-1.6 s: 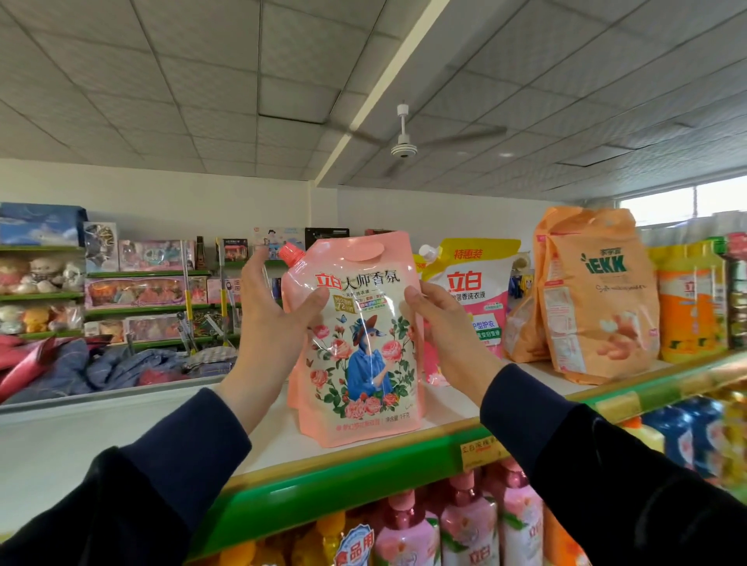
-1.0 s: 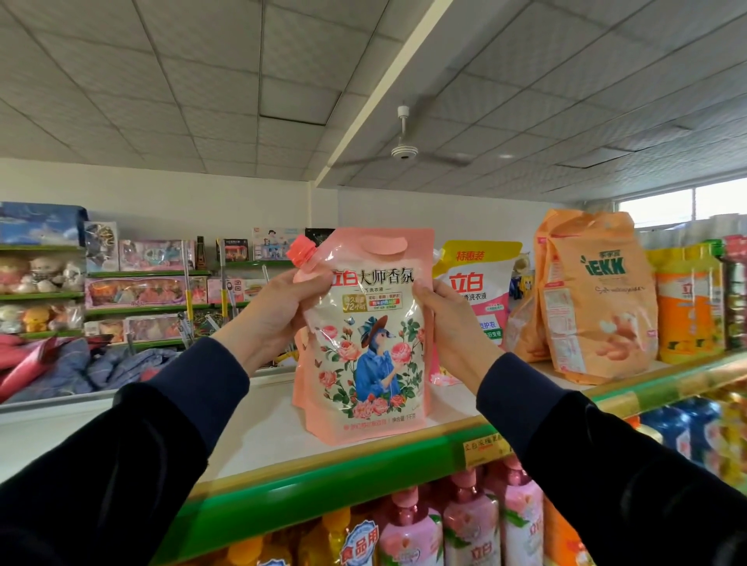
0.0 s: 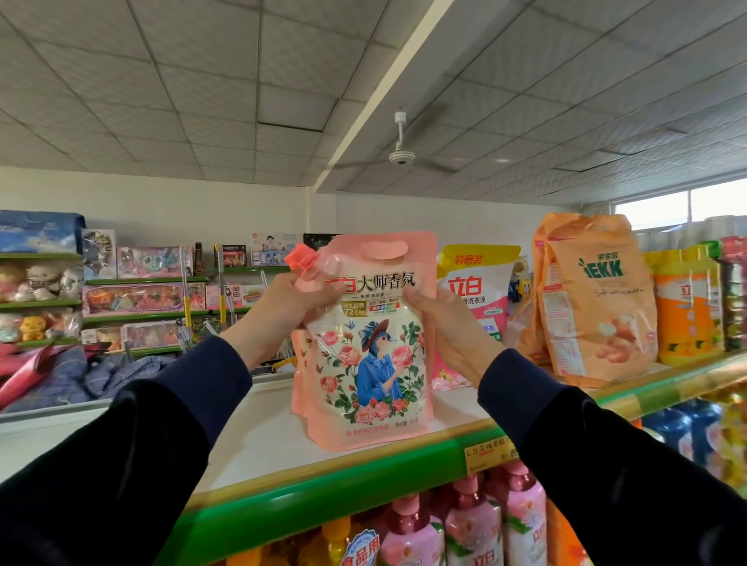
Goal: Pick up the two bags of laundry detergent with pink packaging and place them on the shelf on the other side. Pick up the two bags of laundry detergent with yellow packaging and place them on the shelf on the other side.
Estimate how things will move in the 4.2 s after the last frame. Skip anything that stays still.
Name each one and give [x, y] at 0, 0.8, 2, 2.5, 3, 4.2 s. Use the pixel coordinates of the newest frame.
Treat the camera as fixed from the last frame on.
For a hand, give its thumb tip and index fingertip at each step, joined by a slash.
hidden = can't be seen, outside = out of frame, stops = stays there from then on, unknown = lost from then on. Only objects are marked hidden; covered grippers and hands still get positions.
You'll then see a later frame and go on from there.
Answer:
left hand: [347, 289]/[336, 284] [347, 297]/[284, 236] unknown
right hand: [402, 292]/[397, 287] [401, 276]/[405, 268] unknown

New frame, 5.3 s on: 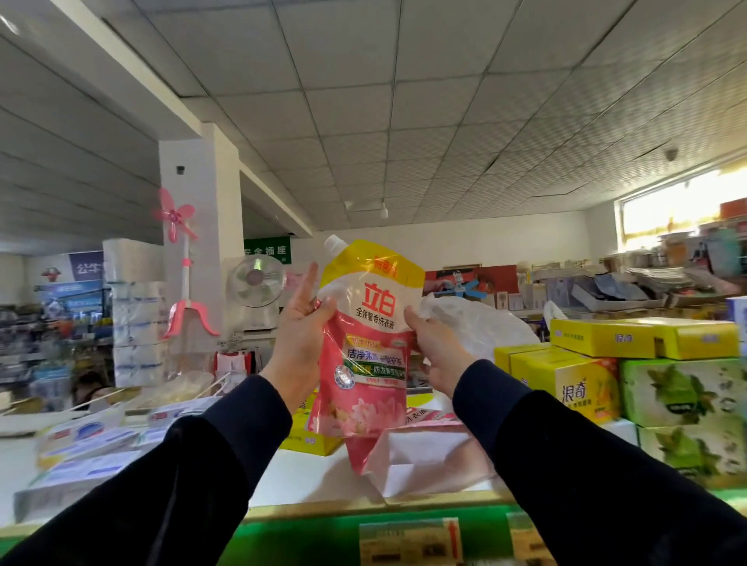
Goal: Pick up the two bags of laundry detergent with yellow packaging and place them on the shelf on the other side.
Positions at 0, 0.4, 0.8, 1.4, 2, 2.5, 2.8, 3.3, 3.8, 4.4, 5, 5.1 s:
yellow-topped pink detergent pouch: [364, 347] [335, 371] [290, 380] [265, 385] [251, 384] [249, 385] [248, 385] [246, 386] [249, 385] [247, 385] [207, 316] [134, 303]
yellow-topped pink detergent pouch: [426, 453] [426, 453] [426, 453] [426, 453] [426, 453] [426, 453] [426, 453] [393, 446] [378, 386] [402, 377] [379, 298] [344, 285]
left hand: [334, 298]/[322, 265] [315, 318]/[314, 309] [267, 311]/[266, 305] [246, 316]/[243, 310] [232, 315]/[232, 310] [227, 320]/[223, 312] [226, 320]/[210, 310] [226, 324]/[217, 314] [222, 321]/[213, 316] [240, 336]/[235, 325] [175, 266]/[173, 270] [101, 246]/[100, 252]
right hand: [405, 309]/[394, 323] [382, 307]/[375, 315] [384, 371]/[406, 382] [375, 384]/[396, 397] [376, 343]/[398, 370] [392, 389]/[419, 401] [401, 384]/[414, 387] [390, 407]/[409, 416] [384, 316]/[388, 321] [397, 361]/[397, 365] [380, 280]/[381, 277] [359, 265]/[358, 266]

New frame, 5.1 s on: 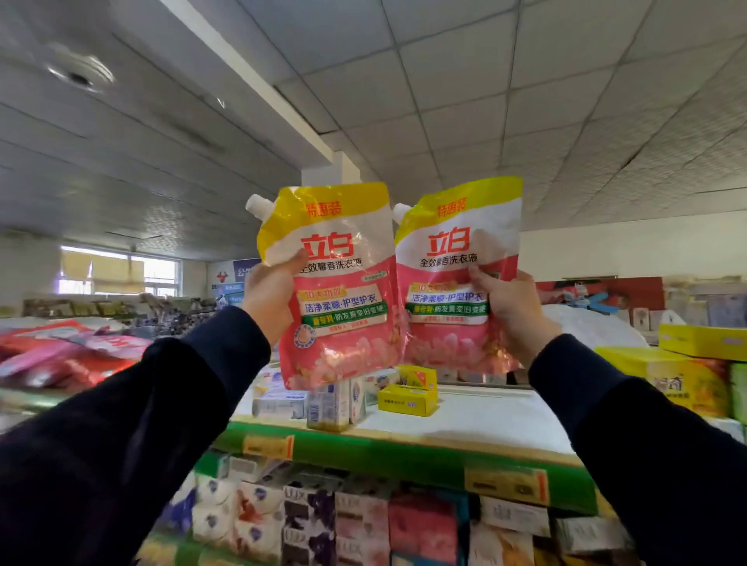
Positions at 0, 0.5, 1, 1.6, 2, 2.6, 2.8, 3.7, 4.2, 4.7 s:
yellow-topped pink detergent pouch: [336, 286] outside hidden hidden hidden hidden hidden hidden hidden hidden
yellow-topped pink detergent pouch: [458, 278] [52, 304] hidden hidden hidden hidden hidden hidden hidden hidden
left hand: [313, 254]/[310, 258] outside unknown
right hand: [467, 268]/[466, 269] [96, 293]/[95, 294] unknown

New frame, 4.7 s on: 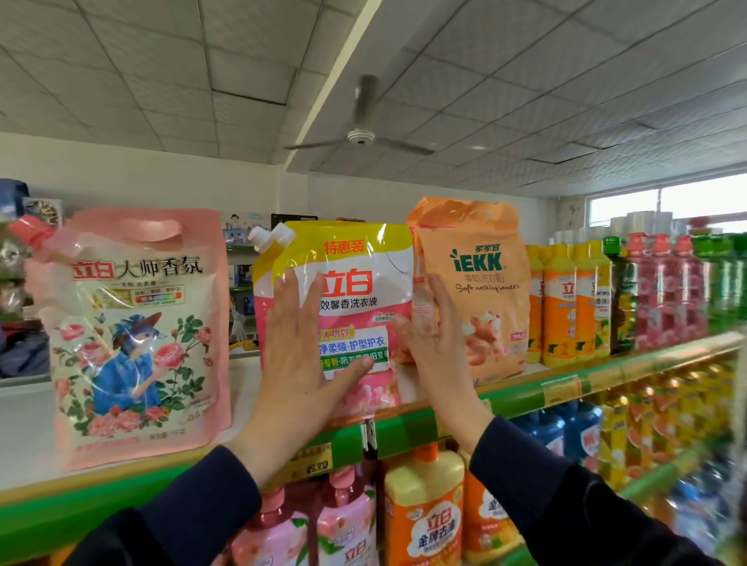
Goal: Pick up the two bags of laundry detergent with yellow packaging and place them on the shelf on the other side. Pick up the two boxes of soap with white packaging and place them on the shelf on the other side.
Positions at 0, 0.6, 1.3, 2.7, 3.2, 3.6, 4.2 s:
left hand: [371, 355]/[310, 273] outside/[518, 389] unknown
right hand: [396, 313]/[434, 270] outside unknown

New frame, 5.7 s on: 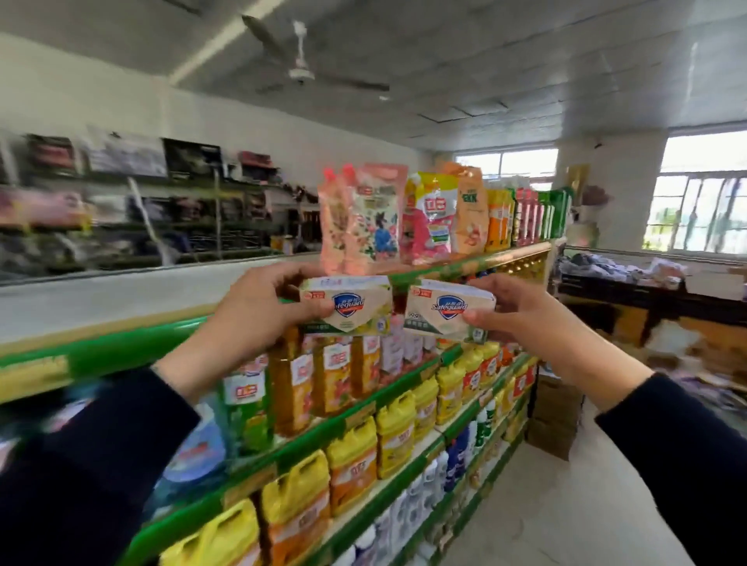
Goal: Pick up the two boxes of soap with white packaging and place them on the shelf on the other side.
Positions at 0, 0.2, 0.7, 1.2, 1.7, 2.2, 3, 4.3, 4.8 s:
white soap box with yellow accent: [345, 305] [174, 293] outside [7, 317] [5, 317] outside stops
white soap box with green accent: [449, 309] [303, 294] [134, 273] [123, 294] [125, 297] [118, 299] hidden hidden hidden
left hand: [332, 305]/[331, 281] [153, 298]/[150, 270] outside outside outside [145, 318]/[138, 268] outside unknown
right hand: [461, 312]/[460, 292] [334, 300]/[332, 278] [164, 279]/[159, 255] [147, 290]/[136, 274] [156, 287]/[138, 265] [241, 298]/[239, 270] outside unknown

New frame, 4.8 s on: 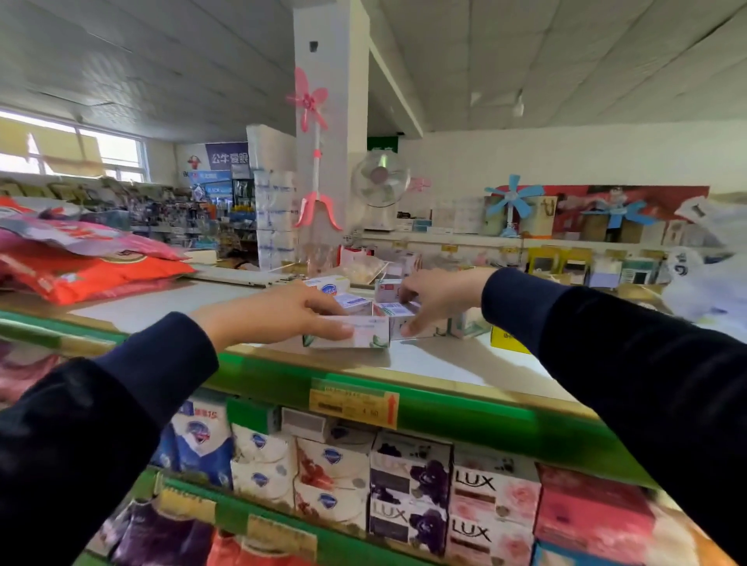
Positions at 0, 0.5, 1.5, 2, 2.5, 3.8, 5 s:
white soap box with pink accent and aloe picture: [348, 330] [335, 327] [335, 325] [284, 297] outside hidden hidden
white soap box with pink accent and aloe picture: [417, 322] [427, 345] [433, 334] [388, 298] [136, 444] hidden hidden
left hand: [353, 328]/[355, 324] [341, 288]/[322, 314] [333, 335]/[329, 310] [270, 306]/[267, 280] outside unknown
right hand: [400, 333]/[406, 311] [381, 328]/[392, 320] [450, 336]/[428, 312] [403, 298]/[396, 286] [165, 416]/[153, 394] unknown

